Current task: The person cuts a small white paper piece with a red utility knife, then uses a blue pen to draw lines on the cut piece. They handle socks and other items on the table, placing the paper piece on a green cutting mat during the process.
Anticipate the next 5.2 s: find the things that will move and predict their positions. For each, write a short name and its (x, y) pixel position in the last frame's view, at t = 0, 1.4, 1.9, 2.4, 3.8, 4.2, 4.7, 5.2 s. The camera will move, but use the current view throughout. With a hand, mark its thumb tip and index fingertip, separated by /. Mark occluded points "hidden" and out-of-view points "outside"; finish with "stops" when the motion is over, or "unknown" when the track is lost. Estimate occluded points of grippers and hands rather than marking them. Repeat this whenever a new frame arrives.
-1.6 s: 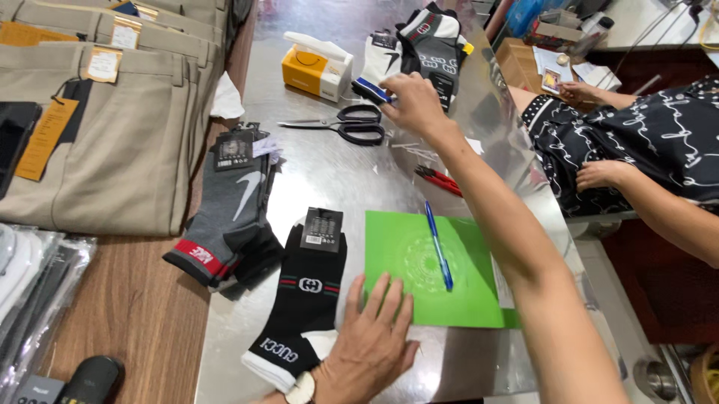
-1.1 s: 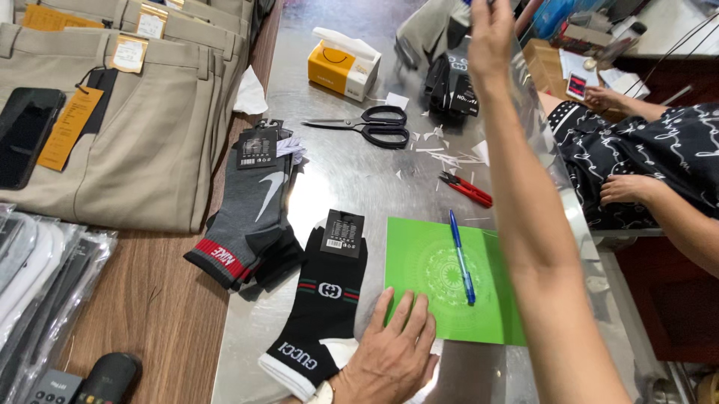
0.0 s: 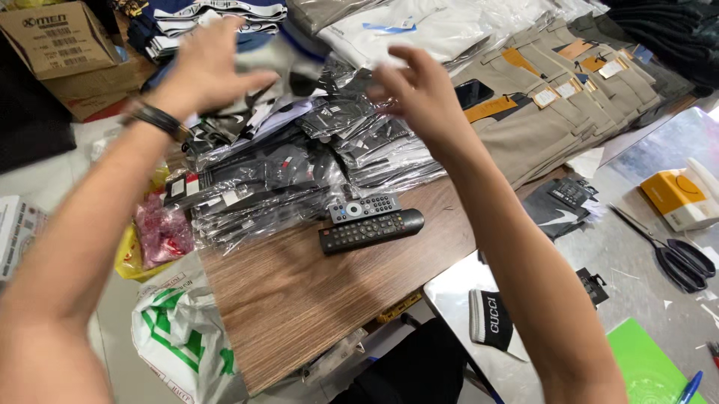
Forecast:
green notebook used as mat: (644, 368) (664, 388) (659, 381) (652, 374) stops
small white paper piece: hidden outside outside hidden outside outside (651, 332) (639, 353)
left hand: (275, 83)/(246, 23) (575, 352)/(620, 317) (598, 382)/(647, 340) (611, 387)/(665, 346) (602, 380)/(644, 336) (604, 379)/(646, 335) (645, 323)/(640, 319) (627, 336)/(635, 339)
right hand: (385, 67)/(391, 48) outside/(689, 383) outside outside outside outside (663, 339)/(649, 323) (645, 367)/(649, 364)

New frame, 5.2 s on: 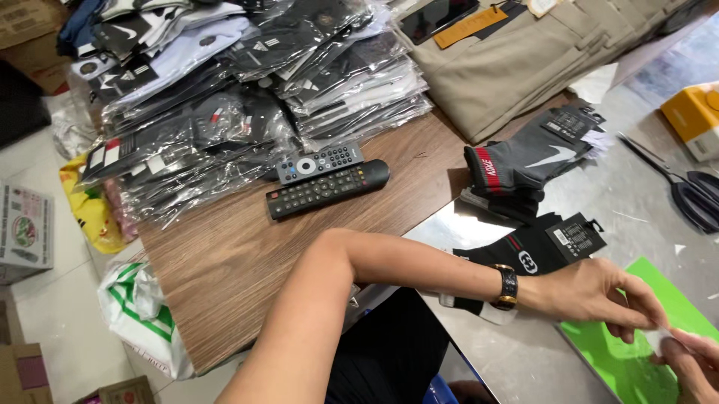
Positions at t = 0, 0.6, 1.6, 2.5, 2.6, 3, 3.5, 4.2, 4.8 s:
small white paper piece: (659, 340) (661, 313) (677, 319) outside (701, 310) (697, 311) (693, 310) (685, 308) (709, 277)
left hand: (644, 324)/(654, 327) (638, 311)/(650, 301) (652, 309)/(659, 313) (646, 301)/(633, 311) (655, 309)/(652, 319) (658, 309)/(663, 312) (658, 306)/(660, 306) (659, 305)/(672, 292) (669, 282)/(692, 268)
right hand: (669, 346)/(673, 343) (660, 336)/(669, 315) (670, 327)/(657, 320) (712, 330)/outside (698, 330)/(709, 321) (672, 323)/(674, 313) outside outside outside/(704, 296)

